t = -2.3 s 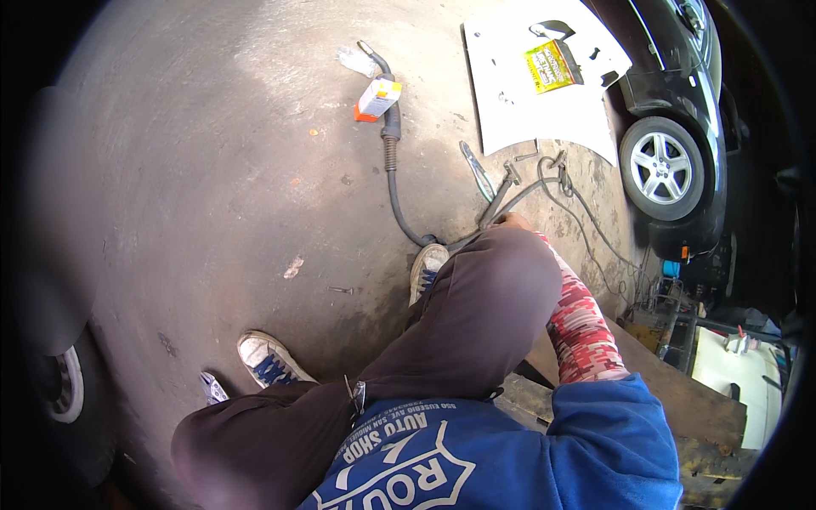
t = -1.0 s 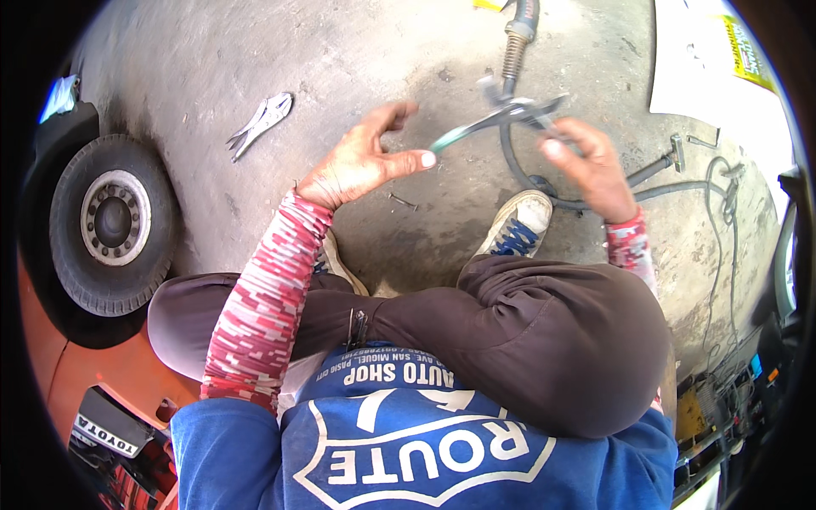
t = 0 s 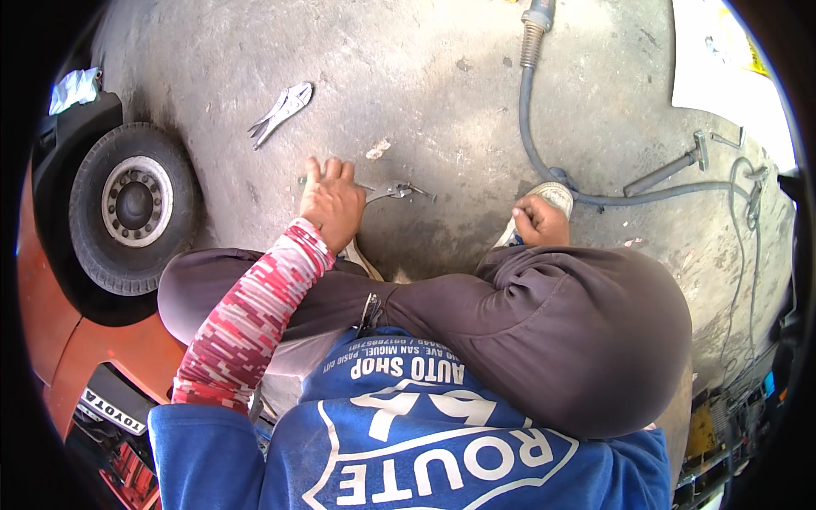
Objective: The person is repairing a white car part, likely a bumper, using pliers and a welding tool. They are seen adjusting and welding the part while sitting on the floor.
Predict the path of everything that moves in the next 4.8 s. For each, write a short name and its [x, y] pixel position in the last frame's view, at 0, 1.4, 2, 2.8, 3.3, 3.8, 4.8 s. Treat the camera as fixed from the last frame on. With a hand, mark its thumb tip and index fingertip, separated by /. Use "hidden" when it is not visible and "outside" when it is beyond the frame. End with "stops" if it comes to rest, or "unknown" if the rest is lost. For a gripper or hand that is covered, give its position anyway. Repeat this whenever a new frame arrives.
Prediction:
green-handled pliers: [372, 194] [461, 145] hidden [734, 99] [752, 125] hidden hidden
small metal bolt: [422, 193] [501, 112] hidden [736, 63] [744, 82] hidden hidden
left hand: [346, 209]/[344, 199] [427, 171]/[423, 166] unknown
right hand: [517, 213]/[519, 211] [517, 190]/[510, 190] unknown

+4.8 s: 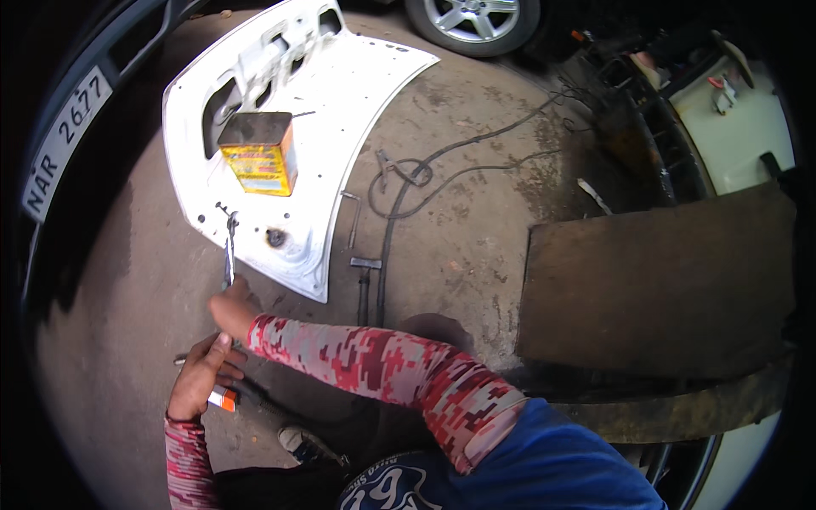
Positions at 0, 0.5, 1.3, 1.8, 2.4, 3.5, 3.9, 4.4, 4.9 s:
green-handled pliers: [229, 268] [298, 249] [324, 253] [316, 253] [315, 257] [308, 263] stops
black welding torch: [236, 380] [236, 380] [236, 380] [224, 378] [227, 386] [257, 306] [270, 307] stops
small metal bolt: [224, 210] [261, 252] [285, 242] [279, 237] stops
left hand: [223, 329]/[234, 340] [278, 359]/[279, 367] [283, 353]/[286, 357] [231, 363]/[215, 373] [227, 374]/[208, 390] [257, 292]/[265, 309] [273, 296]/[278, 312] [277, 294]/[282, 312] [275, 304]/[280, 317]
right hand: [221, 295]/[235, 283] [321, 262]/[320, 244] [327, 268]/[332, 265] [317, 267]/[325, 264] [316, 271]/[321, 269] [306, 278]/[311, 277] stops

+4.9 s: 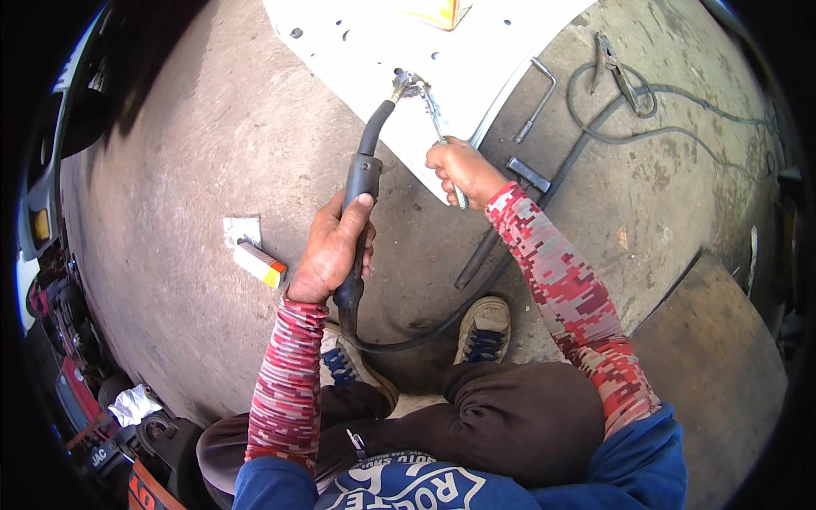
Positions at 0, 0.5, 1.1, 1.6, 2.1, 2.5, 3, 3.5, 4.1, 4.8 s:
green-handled pliers: [441, 140] [440, 143] [455, 204] [405, 196] [393, 227] [415, 234] [439, 236] [442, 248] [427, 256] [410, 268]
black welding torch: [360, 201] [348, 216] [295, 223] [283, 221] stops
metal welding ground clamp: [609, 66] [609, 66] [609, 66] [609, 66] [596, 75] [594, 121] [544, 188] [519, 218] [517, 226] [503, 232]
small metal bolt: [416, 82] [416, 90] [441, 124] [400, 120] [394, 163] [430, 162] [474, 158] [470, 169] [465, 189] [444, 205]
left hand: [367, 195]/[371, 206] [357, 205]/[361, 217] [308, 235]/[280, 224] [409, 265]/[411, 240] [396, 290]/[392, 266] [406, 300]/[405, 270] [411, 295]/[404, 262] [419, 308]/[415, 274] [397, 313]/[393, 273] [378, 319]/[391, 268]
right hand: [428, 157]/[431, 159] [426, 164]/[431, 163] [430, 211]/[439, 217] [492, 143]/[476, 159] [595, 102]/[624, 91] [604, 147]/[623, 120] [560, 222]/[568, 188] [533, 252]/[535, 216] [530, 258]/[536, 222] [522, 261]/[528, 223]

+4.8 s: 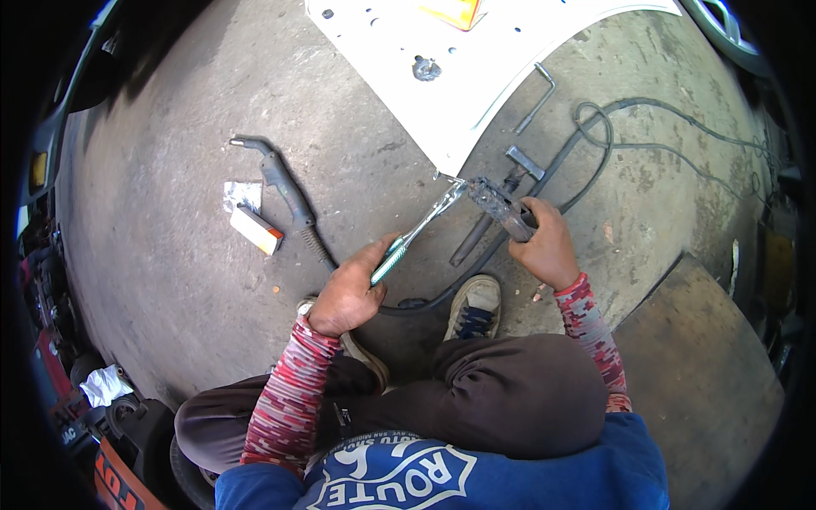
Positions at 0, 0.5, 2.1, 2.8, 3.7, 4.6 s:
black welding torch: [287, 187] [287, 187] [268, 200] [372, 185] [398, 165] [397, 160]
metal welding ground clamp: [501, 209] [498, 211] [475, 88] stops
small metal bolt: [450, 177] [451, 185] [431, 73] [428, 68] stops
left hand: [377, 283]/[394, 232] [375, 287]/[397, 238] [283, 202]/[276, 198] [384, 193]/[364, 169] [411, 174]/[388, 158] [411, 167]/[387, 155]
right hand: [517, 238]/[524, 204] [514, 237]/[518, 202] [491, 106]/[499, 102] [486, 97]/[493, 95] stops

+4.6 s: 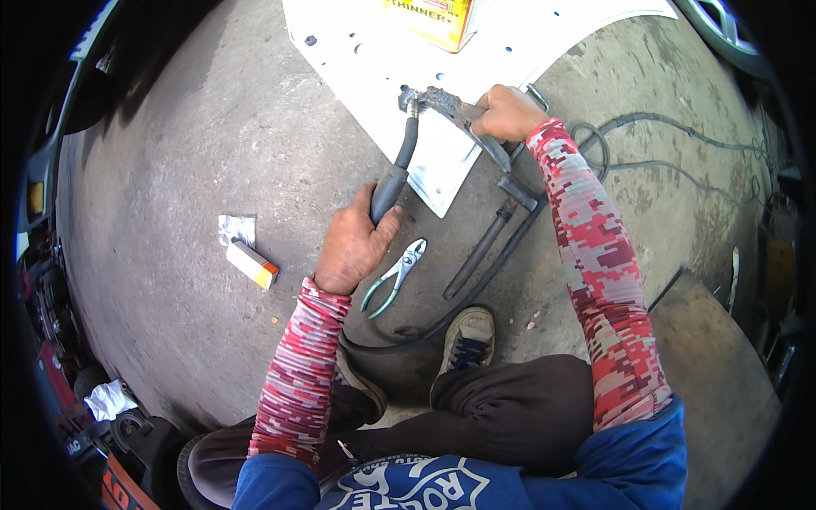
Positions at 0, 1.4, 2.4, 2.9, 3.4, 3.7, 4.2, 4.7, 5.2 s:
right hand: [475, 129]/[484, 124] [483, 124]/[496, 93] stops

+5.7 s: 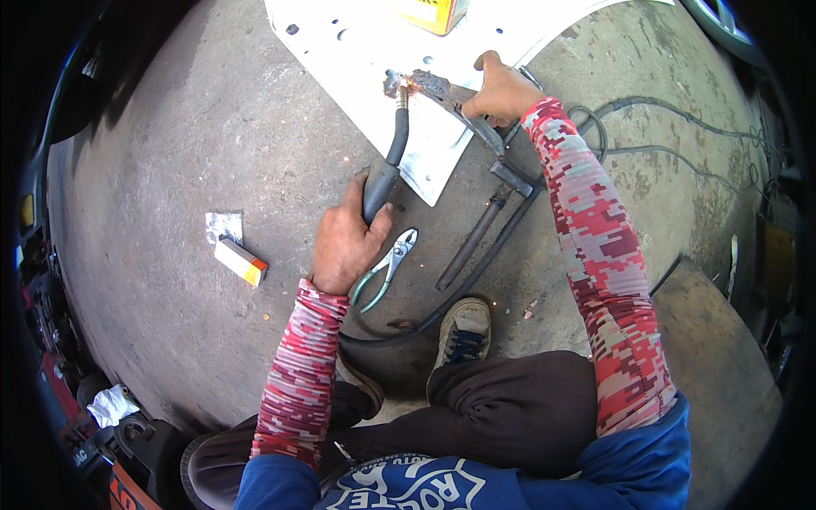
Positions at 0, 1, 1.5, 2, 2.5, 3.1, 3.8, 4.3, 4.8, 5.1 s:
black welding torch: [377, 193] [378, 190] [376, 196] [352, 217] [286, 234] [277, 217] stops
metal welding ground clamp: [456, 99] [458, 100] [457, 100] [456, 99] [459, 103] [519, 130] [569, 181] stops
dark-handled hammer: [478, 229] [478, 229] [478, 229] [478, 229] [478, 229] [478, 229] [479, 221] [398, 217] [290, 184] [341, 173]
left hand: [385, 208]/[364, 180] [389, 202]/[366, 181] [386, 209]/[363, 180] [364, 227]/[344, 196] [305, 238]/[278, 227] [349, 242]/[329, 222] [463, 263]/[443, 244] [367, 256]/[355, 252] [276, 206]/[286, 197] [329, 215]/[324, 204]
right hand: [472, 109]/[487, 67] [472, 109]/[485, 70] [473, 109]/[488, 68] [471, 111]/[483, 71] [465, 123]/[483, 115] [522, 160]/[530, 144] [586, 181]/[619, 180] [588, 194]/[618, 188] [583, 315]/[581, 302] [616, 437]/[604, 410]

